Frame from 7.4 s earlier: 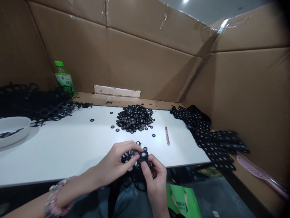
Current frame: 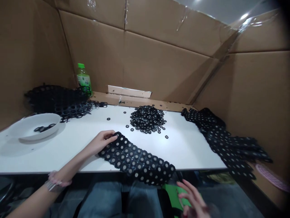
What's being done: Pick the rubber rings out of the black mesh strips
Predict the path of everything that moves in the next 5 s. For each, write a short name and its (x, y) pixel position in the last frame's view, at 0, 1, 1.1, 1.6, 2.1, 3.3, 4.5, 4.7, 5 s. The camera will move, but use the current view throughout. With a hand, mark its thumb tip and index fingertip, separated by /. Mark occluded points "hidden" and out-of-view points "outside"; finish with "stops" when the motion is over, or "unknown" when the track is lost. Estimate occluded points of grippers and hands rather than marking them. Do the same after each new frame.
black mesh strip filled with rings: (137, 162) (144, 157) (140, 156) (145, 157) (145, 158) (145, 156) stops
pink patterned tweezers: (184, 185) (194, 131) (158, 123) (135, 135) (130, 138) (142, 139) (149, 138) (148, 138) (144, 142)
left hand: (118, 137)/(117, 140) (121, 141)/(115, 147) (120, 142)/(114, 147) (118, 141)/(113, 148) (118, 142)/(114, 148) (123, 141)/(119, 146) (129, 141)/(126, 146) (129, 141)/(128, 145) (129, 141)/(125, 146)
right hand: (190, 190)/(185, 182) (192, 122)/(176, 123) (166, 115)/(153, 120) (127, 135)/(132, 138) (124, 139)/(129, 142) (129, 139)/(134, 141) (134, 138)/(139, 141) (133, 138)/(138, 141) (131, 140)/(136, 144)

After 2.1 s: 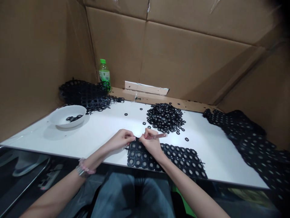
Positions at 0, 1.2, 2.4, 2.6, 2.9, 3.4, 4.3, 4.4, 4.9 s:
pink patterned tweezers: (153, 137) (166, 139) (173, 140) (173, 140) (167, 142) (180, 140) (183, 139) stops
left hand: (137, 138)/(133, 144) (142, 138)/(137, 143) (148, 139)/(145, 143) (148, 139)/(146, 143) (148, 139)/(143, 144) (152, 141)/(149, 142) (153, 141)/(150, 144) (151, 142)/(149, 144) (158, 143)/(152, 146)
right hand: (143, 136)/(148, 140) (148, 137)/(153, 140) (153, 136)/(158, 140) (153, 136)/(158, 140) (151, 138)/(155, 143) (160, 136)/(165, 140) (162, 136)/(168, 140) (165, 136)/(171, 140) (164, 139)/(169, 142)

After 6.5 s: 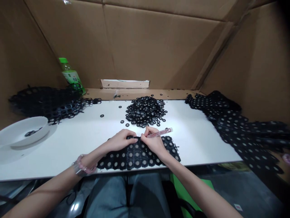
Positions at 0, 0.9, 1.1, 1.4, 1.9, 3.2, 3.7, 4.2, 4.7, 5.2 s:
black mesh strip filled with rings: (139, 154) (141, 153) (141, 153) (141, 153) (140, 152) (142, 152) (144, 151) stops
pink patterned tweezers: (157, 134) (164, 131) (163, 132) (157, 135) (170, 131) (174, 130) (176, 132) (172, 133) (181, 133) (179, 131)
left hand: (137, 140)/(136, 142) (144, 139)/(141, 142) (144, 139)/(141, 142) (143, 138)/(140, 141) (148, 135)/(146, 139) (149, 139)/(146, 141) (157, 139)/(148, 142) (155, 138)/(148, 141) (154, 137)/(153, 140) (162, 137)/(154, 141)
right hand: (143, 136)/(147, 138) (150, 134)/(155, 136) (150, 134)/(154, 136) (147, 136)/(151, 139) (155, 128)/(161, 134) (159, 130)/(165, 133) (160, 131)/(166, 135) (159, 134)/(164, 136) (167, 127)/(173, 132) (165, 132)/(170, 135)

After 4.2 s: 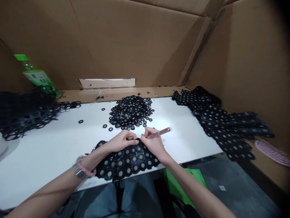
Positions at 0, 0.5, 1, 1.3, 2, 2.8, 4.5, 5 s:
black mesh strip filled with rings: (128, 160) (127, 160) (129, 160) (129, 160) (128, 160) (128, 160) (178, 166) (138, 157)
pink patterned tweezers: (157, 134) (166, 134) (164, 131) (163, 132) (168, 133) (162, 136) outside (132, 181)
left hand: (140, 141)/(132, 145) (139, 140)/(138, 143) (146, 140)/(138, 145) (147, 140)/(138, 144) (145, 137)/(144, 141) (146, 139)/(143, 143) (139, 154)/(131, 153) (115, 163)/(113, 164)
right hand: (144, 136)/(148, 139) (152, 129)/(158, 133) (150, 134)/(155, 136) (150, 134)/(155, 137) (152, 130)/(159, 135) (149, 135)/(156, 139) (266, 189)/outside (104, 160)/(115, 172)

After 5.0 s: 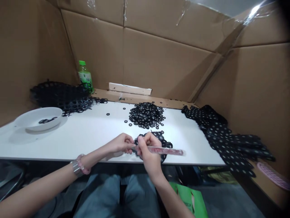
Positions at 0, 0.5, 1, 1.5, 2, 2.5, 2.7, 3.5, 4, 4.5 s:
black mesh strip filled with rings: (155, 147) (152, 144) (152, 144) (143, 145) (145, 145) (160, 146) (154, 145) (157, 142) (158, 141) (160, 142)
pink patterned tweezers: (159, 150) (156, 144) (150, 146) (168, 140) (149, 150) (213, 172) (195, 153) (149, 140) (162, 135) (161, 135)
left hand: (138, 146)/(134, 148) (135, 145)/(133, 148) (135, 145)/(134, 147) (129, 145)/(127, 146) (129, 136)/(127, 144) (134, 144)/(131, 143) (134, 140)/(130, 135) (133, 138)/(128, 134) (134, 134)/(132, 132) (140, 142)/(133, 145)
right hand: (142, 134)/(147, 145) (142, 141)/(147, 145) (139, 143)/(142, 149) (159, 125)/(148, 128) (153, 141)/(153, 141) (210, 150)/(212, 158) (180, 133)/(172, 134) (134, 137)/(140, 141) (148, 127)/(151, 136) (146, 129)/(151, 136)

